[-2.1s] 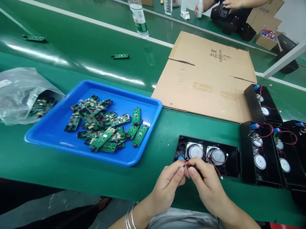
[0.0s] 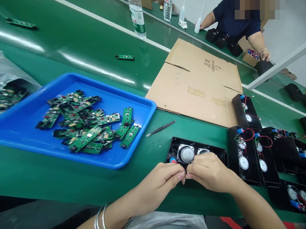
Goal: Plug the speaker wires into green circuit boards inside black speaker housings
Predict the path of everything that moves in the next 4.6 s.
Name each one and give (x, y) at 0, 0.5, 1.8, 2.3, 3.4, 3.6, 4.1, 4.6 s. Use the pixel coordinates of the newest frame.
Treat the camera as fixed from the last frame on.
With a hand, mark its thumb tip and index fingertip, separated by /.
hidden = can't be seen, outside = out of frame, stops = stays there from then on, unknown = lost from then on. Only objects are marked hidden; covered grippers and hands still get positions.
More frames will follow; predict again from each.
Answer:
red battery wire with white plug: (185, 172) (189, 170) (185, 168) (182, 164) (183, 161) (185, 162) (187, 166) (186, 169)
left hand: (184, 170)/(180, 189) (181, 172)/(189, 175) (183, 170)/(183, 186) (181, 164)/(181, 178) (182, 164)/(180, 182) (182, 166)/(190, 174) (185, 167)/(189, 175) (183, 171)/(183, 189)
right hand: (186, 177)/(188, 179) (190, 174)/(185, 173) (187, 166)/(186, 175) (183, 160)/(184, 175) (187, 163)/(179, 159) (189, 164)/(182, 157) (188, 169)/(182, 170) (188, 167)/(189, 176)

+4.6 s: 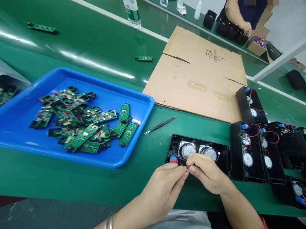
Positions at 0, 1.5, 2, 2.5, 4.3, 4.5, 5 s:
red battery wire with white plug: (187, 169) (142, 168) hidden hidden hidden hidden (175, 160)
left hand: (185, 172)/(184, 190) (131, 152)/(142, 154) unknown
right hand: (189, 167)/(191, 177) (153, 128)/(151, 128) (131, 18)/(137, 23) (141, 171)/(138, 158) unknown

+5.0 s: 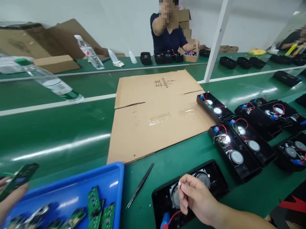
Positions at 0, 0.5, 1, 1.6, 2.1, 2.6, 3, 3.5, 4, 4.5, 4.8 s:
black tweezers: (141, 184) (142, 180) (148, 170) hidden hidden hidden hidden hidden hidden hidden hidden
green circuit board: hidden (126, 202) (156, 180) (143, 183) (136, 183) (135, 202) (134, 216) outside outside outside outside
red battery wire with white plug: (176, 212) (177, 222) (178, 222) (178, 217) (177, 215) (161, 226) (147, 211) outside outside stops
right hand: (180, 184)/(180, 188) (180, 198)/(181, 196) (185, 200)/(183, 198) (182, 202)/(182, 199) (184, 198)/(183, 198) (157, 202)/(156, 207) (150, 208)/(147, 216) (144, 228)/outside outside outside outside

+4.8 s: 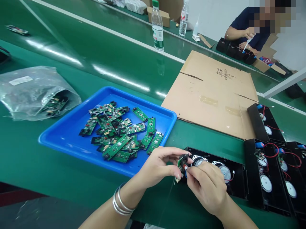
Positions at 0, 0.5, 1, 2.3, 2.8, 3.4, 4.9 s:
green circuit board: (182, 167) (184, 167) (191, 193) (200, 166) (202, 168) (202, 173) (197, 165)
red battery wire with white plug: (186, 168) (193, 170) (204, 178) (197, 151) (197, 153) (198, 157) (197, 149)
thin speaker wire with white plug: hidden hidden (211, 175) (209, 165) (210, 167) (209, 169) (209, 166)
left hand: (185, 178)/(189, 156) (189, 173)/(190, 153) (196, 188)/(194, 175) (201, 165)/(205, 160) (203, 166)/(208, 162) (204, 169)/(211, 170) (199, 161)/(200, 159)
right hand: (190, 170)/(186, 176) (190, 186)/(193, 160) (207, 183)/(206, 157) (211, 166)/(207, 165) (213, 167)/(210, 174) (212, 167)/(209, 173) (212, 169)/(206, 171)

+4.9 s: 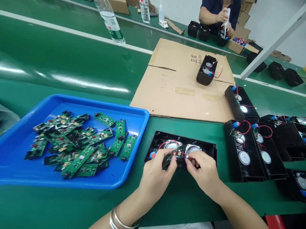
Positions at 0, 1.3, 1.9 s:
green circuit board: (170, 158) (175, 162) (173, 163)
left hand: (172, 154)/(173, 151) (177, 158)/(182, 155) (177, 160)/(183, 159)

